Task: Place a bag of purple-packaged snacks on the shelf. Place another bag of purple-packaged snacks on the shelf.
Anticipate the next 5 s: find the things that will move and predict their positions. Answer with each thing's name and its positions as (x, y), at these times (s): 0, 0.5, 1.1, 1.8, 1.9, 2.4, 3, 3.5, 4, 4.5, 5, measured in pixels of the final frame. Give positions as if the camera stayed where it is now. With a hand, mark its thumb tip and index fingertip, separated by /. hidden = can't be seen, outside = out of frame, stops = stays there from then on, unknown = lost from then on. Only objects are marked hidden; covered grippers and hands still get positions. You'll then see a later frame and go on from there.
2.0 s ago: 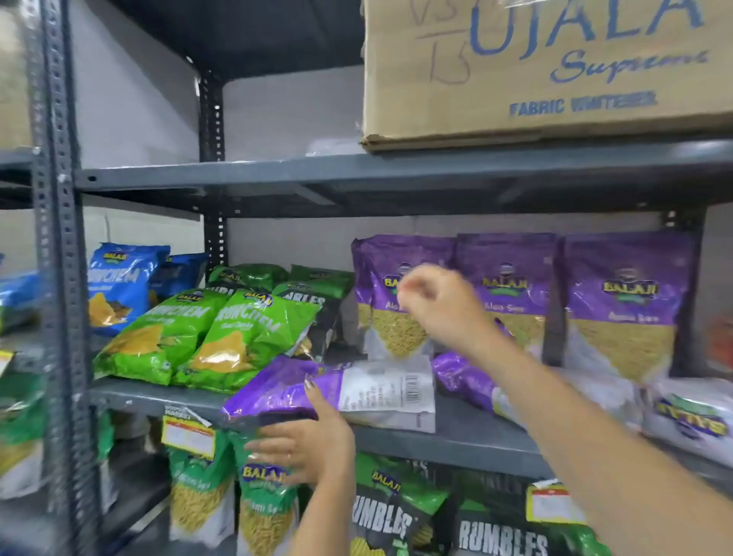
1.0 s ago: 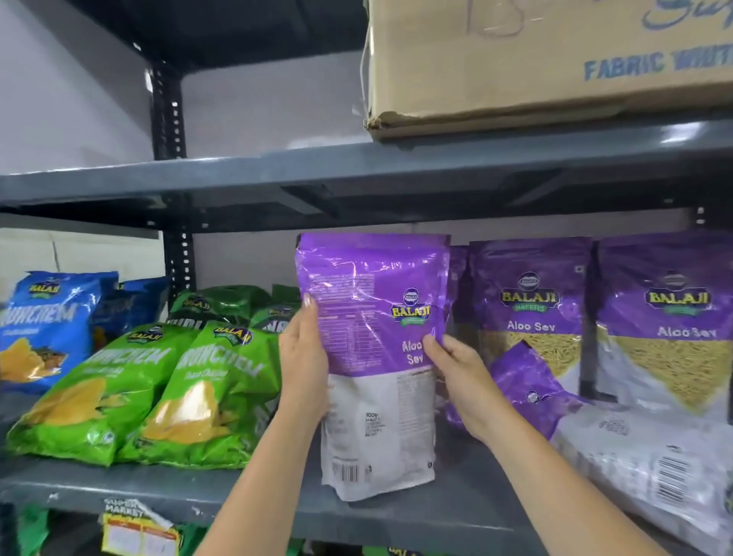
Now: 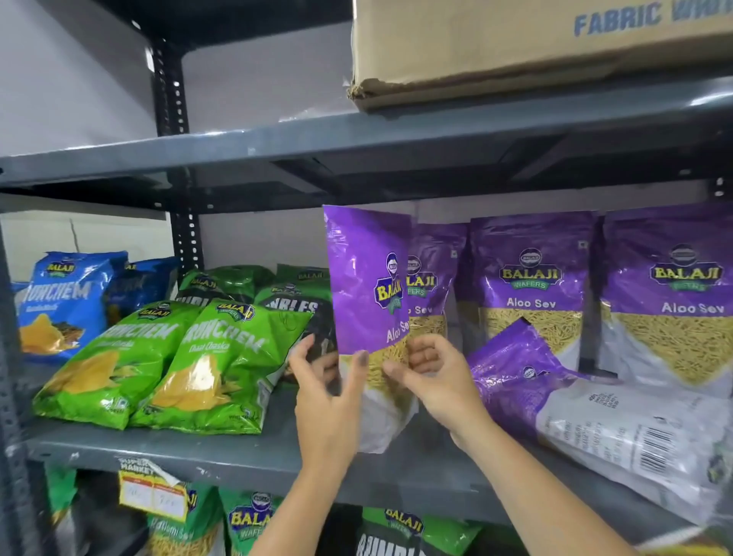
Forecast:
purple Balaji Aloo Sev bag: (607, 422) (607, 422) (574, 411) (572, 390) (570, 376) (573, 342) (568, 334) (578, 335) (561, 332) (553, 328) (547, 330)
left hand: (364, 354)/(321, 334) (326, 361)/(336, 350) (438, 394)/(442, 390) (543, 375)/(530, 330) (540, 364)/(533, 314) (503, 311)/(534, 334) (531, 322)/(495, 301) (566, 373)/(555, 366) (543, 366)/(545, 366) (488, 354)/(502, 355) (723, 413)/outside
right hand: (381, 365)/(403, 345) (406, 358)/(407, 350) (525, 320)/(539, 312) (597, 360)/(596, 355) (604, 353)/(605, 340) (656, 230)/(635, 233) (665, 212)/(621, 230) (612, 338)/(592, 336) (626, 351)/(638, 326) (590, 397)/(593, 357) outside

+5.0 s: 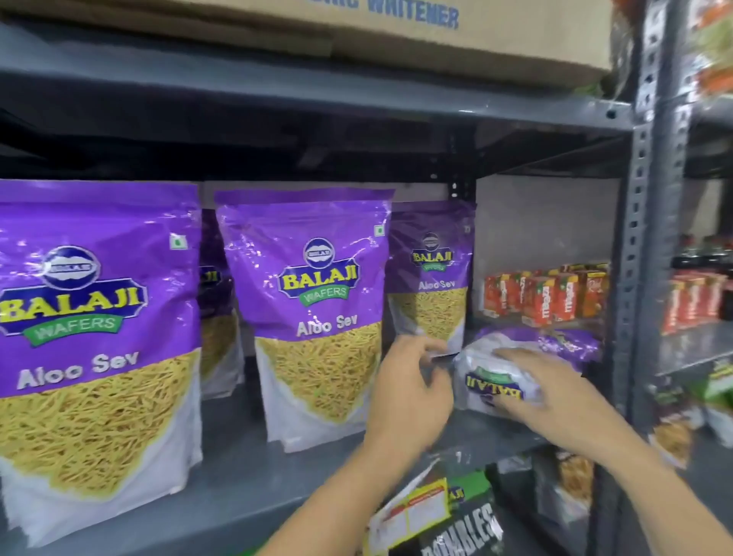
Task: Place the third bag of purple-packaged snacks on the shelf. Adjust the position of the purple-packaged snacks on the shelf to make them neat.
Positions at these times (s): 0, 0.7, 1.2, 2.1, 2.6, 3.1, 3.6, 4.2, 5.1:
purple Balaji Aloo Sev bag: (315, 319) (315, 319) (315, 319) (315, 319) (315, 319) (315, 319) (315, 319) (318, 315) (337, 308)
purple Balaji Aloo Sev bag: (527, 367) (526, 335) (484, 306) (501, 296) (487, 303) (458, 296) (475, 294) stops
left hand: (439, 370)/(451, 350) (494, 321)/(486, 312) (429, 292)/(443, 298) (484, 350)/(482, 326) (473, 298)/(435, 298) (424, 319)/(417, 315) (451, 324)/(436, 309) (328, 373)/(268, 313) (159, 415)/(144, 359)
right hand: (496, 401)/(488, 353) (540, 366)/(553, 318) (540, 305)/(528, 299) (547, 311)/(523, 318) (509, 326)/(502, 321) (484, 355)/(487, 326) (499, 352)/(503, 321) (348, 360)/(355, 326) (304, 370)/(300, 343)

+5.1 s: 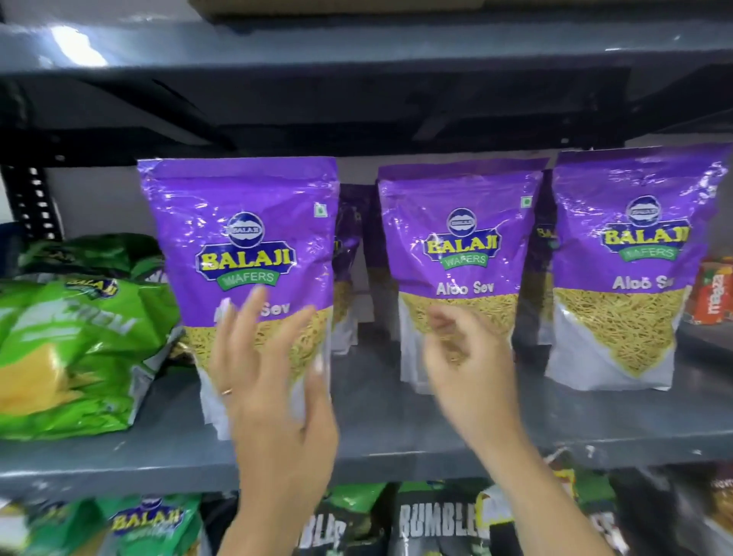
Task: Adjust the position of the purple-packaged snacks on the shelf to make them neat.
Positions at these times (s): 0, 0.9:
purple Balaji Aloo Sev bag: (250, 298) (303, 288)
left hand: (315, 355)/(306, 306) (293, 341)/(238, 293)
right hand: (428, 335)/(425, 309) (338, 350)/(343, 330)

